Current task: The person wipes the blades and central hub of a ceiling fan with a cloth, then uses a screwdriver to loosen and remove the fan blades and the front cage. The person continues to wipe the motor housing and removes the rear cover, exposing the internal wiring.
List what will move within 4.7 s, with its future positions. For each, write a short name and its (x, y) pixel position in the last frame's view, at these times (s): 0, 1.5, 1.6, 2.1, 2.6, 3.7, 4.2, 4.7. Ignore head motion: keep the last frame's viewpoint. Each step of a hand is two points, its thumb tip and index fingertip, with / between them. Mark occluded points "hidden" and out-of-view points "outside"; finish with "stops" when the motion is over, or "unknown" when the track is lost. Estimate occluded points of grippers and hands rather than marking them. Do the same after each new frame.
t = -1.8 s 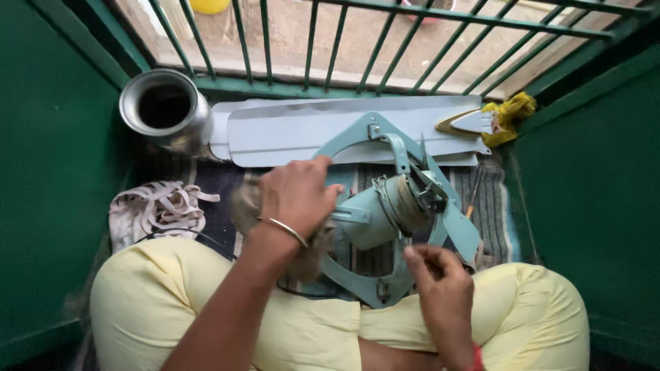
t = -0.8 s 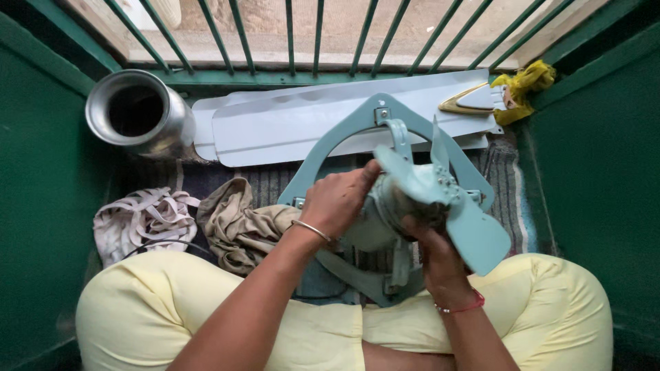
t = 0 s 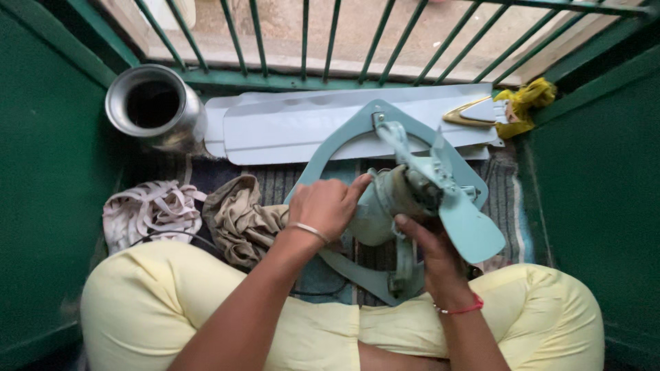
teal fan mounting frame: (384, 202) (364, 218) (365, 215) (384, 230) (416, 191) (564, 182) (595, 197) (595, 197)
teal fan motor with blades: (404, 201) (414, 229) (414, 229) (414, 229) (414, 229) (389, 210) (395, 218) (396, 219)
left hand: (368, 178)/(342, 210) (383, 228)/(375, 249) (381, 228)/(373, 244) (397, 262)/(389, 257) (348, 182)/(348, 167) (344, 172)/(329, 143) (347, 175)/(329, 134) (396, 215)/(382, 193)
right hand: (402, 223)/(410, 194) (439, 237)/(435, 258) (441, 239)/(437, 260) (499, 232)/(473, 255) (563, 198)/(536, 236) (652, 250)/(614, 231) outside (441, 214)/(471, 196)

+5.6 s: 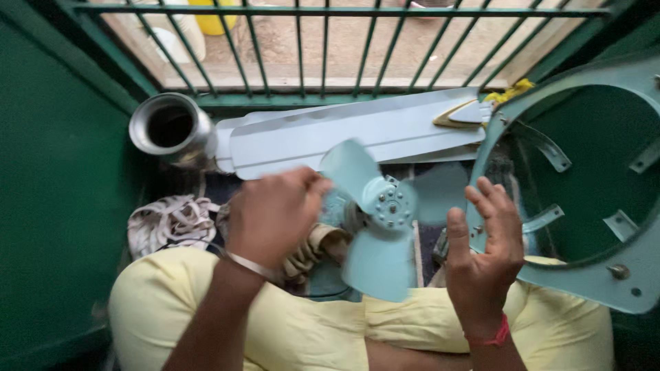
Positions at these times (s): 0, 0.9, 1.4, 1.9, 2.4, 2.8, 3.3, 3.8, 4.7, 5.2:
teal fan motor with blades: (379, 208) (394, 231) (412, 252) (392, 215) (391, 212) (403, 207) (370, 221) (367, 227) (392, 228) (410, 212)
beige cloth: (304, 253) (351, 166) (368, 184) (365, 141) (276, 185) (299, 158) (327, 192) (271, 222) stops
left hand: (329, 186)/(318, 189) (335, 191)/(343, 178) (429, 184)/(425, 150) (391, 91)/(390, 91) (258, 148)/(270, 148) (291, 154)/(291, 165) (336, 183)/(326, 184) (342, 228)/(339, 184) (401, 226)/(375, 193) (381, 240)/(375, 177)
right hand: (454, 215)/(467, 194) (421, 228)/(421, 219) (424, 219)/(424, 220) (424, 218)/(425, 225) (369, 257)/(391, 186) (442, 198)/(446, 170) (409, 202)/(403, 186) (406, 207)/(406, 190) (427, 198)/(412, 209) (385, 244)/(444, 174)

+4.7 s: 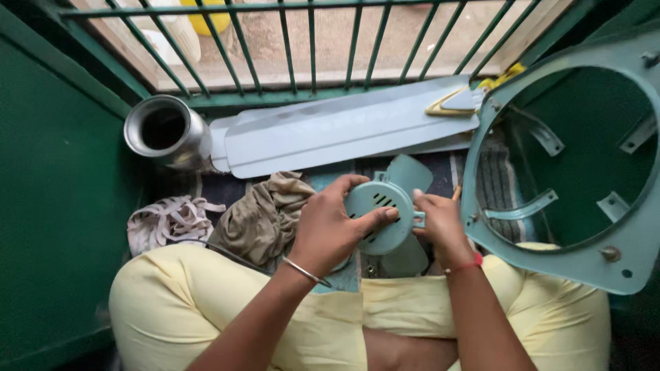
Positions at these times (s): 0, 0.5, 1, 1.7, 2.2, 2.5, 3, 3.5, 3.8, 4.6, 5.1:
teal fan motor with blades: (382, 216) (397, 199) (401, 200) (398, 216) (402, 218) (401, 221) (401, 220) (418, 205) (415, 199) (409, 201) (407, 195)
left hand: (389, 214)/(363, 183) (371, 229)/(363, 167) (380, 230)/(377, 177) (380, 251)/(386, 174) (379, 260)/(388, 191) (379, 261)/(387, 193) (389, 259)/(377, 177) (437, 249)/(460, 197) (439, 235)/(456, 193) (430, 234)/(446, 186) (431, 229)/(441, 194)
right hand: (417, 186)/(403, 198) (374, 232)/(428, 160) (378, 223)/(413, 169) (372, 243)/(410, 187) (385, 254)/(405, 201) (376, 248)/(415, 203) (409, 234)/(460, 165) (401, 236)/(407, 191) (408, 231)/(416, 191) (400, 231)/(415, 179) (391, 231)/(405, 180)

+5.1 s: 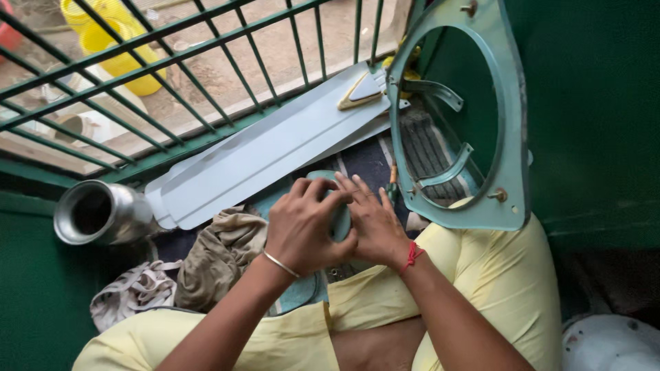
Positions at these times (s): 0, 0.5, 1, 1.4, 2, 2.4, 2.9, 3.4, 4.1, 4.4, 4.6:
teal fan motor with blades: (330, 206) (333, 210) (327, 216) (334, 216) (336, 226) (337, 227) (336, 225) (327, 227) (325, 226) (325, 224) (321, 229)
left hand: (350, 234)/(349, 198) (352, 238)/(355, 192) (345, 242)/(342, 197) (341, 254)/(350, 208) (350, 256)/(348, 210) (345, 261)/(353, 219) (349, 251)/(349, 213) (308, 282)/(305, 184) (308, 274)/(313, 203) (311, 274)/(313, 202) (319, 270)/(317, 202)
right hand: (335, 241)/(332, 189) (331, 254)/(336, 187) (338, 247)/(333, 197) (335, 254)/(336, 196) (338, 265)/(332, 205) (338, 257)/(334, 204) (338, 260)/(333, 210) (332, 269)/(346, 185) (309, 259)/(326, 189) (305, 261)/(323, 187) (294, 271)/(304, 186)

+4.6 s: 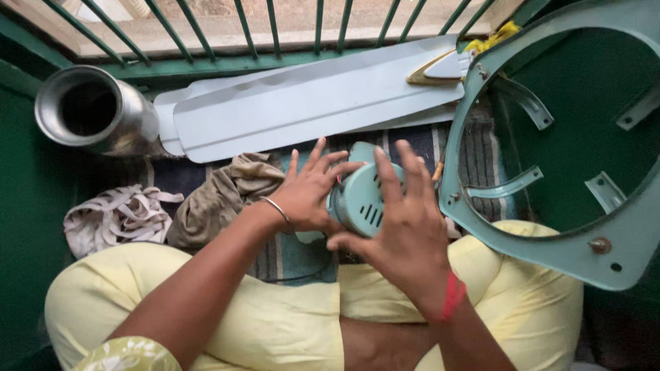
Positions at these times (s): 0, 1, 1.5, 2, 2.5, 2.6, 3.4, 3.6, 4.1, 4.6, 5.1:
teal fan motor with blades: (367, 198) (376, 198) (372, 210) (383, 214) (382, 209) (379, 213) (382, 213) (384, 216) (391, 212) (390, 211) (379, 208)
left hand: (342, 237)/(360, 164) (352, 238)/(371, 166) (339, 243)/(376, 175) (356, 248)/(382, 174) (355, 247)/(378, 172) (357, 249)/(378, 172) (355, 253)/(374, 176) (354, 253)/(376, 178) (349, 257)/(381, 173) (357, 255)/(383, 171) (350, 245)/(383, 171)
right hand: (332, 237)/(383, 148) (352, 236)/(384, 155) (347, 241)/(395, 167) (348, 241)/(408, 170) (361, 245)/(385, 168) (358, 243)/(382, 166) (359, 249)/(377, 176) (364, 253)/(375, 179) (366, 260)/(438, 167) (361, 242)/(423, 180) (347, 241)/(404, 159)

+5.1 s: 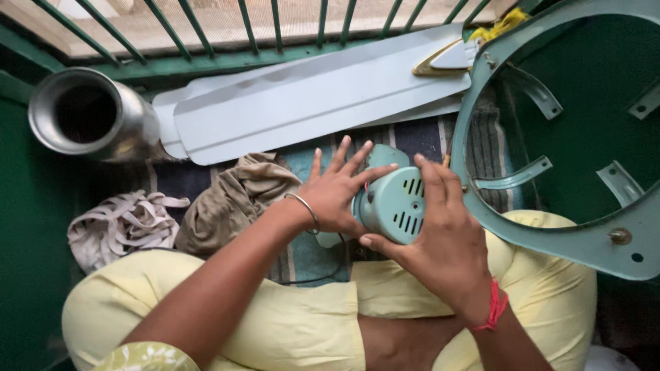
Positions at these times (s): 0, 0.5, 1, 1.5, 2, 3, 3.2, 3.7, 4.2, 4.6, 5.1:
teal fan motor with blades: (394, 204) (391, 202) (393, 204) (399, 204) (378, 193) (387, 202) (393, 198) (394, 201) (396, 202) (402, 201) (357, 225)
left hand: (363, 242)/(394, 165) (366, 248)/(393, 167) (367, 244)/(395, 167) (364, 241)/(396, 163) (334, 205)/(326, 200) (346, 238)/(380, 164) (351, 252)/(376, 162) (366, 250)/(385, 158) (366, 248)/(387, 161) (370, 247)/(389, 159) (377, 162)/(392, 178)
right hand: (365, 240)/(422, 153) (371, 238)/(410, 154) (374, 234)/(418, 156) (375, 243)/(424, 145) (357, 211)/(399, 134) (359, 229)/(426, 153) (361, 228)/(435, 143) (369, 220)/(430, 153) (376, 226)/(428, 157) (384, 229)/(430, 154) (361, 259)/(362, 180)

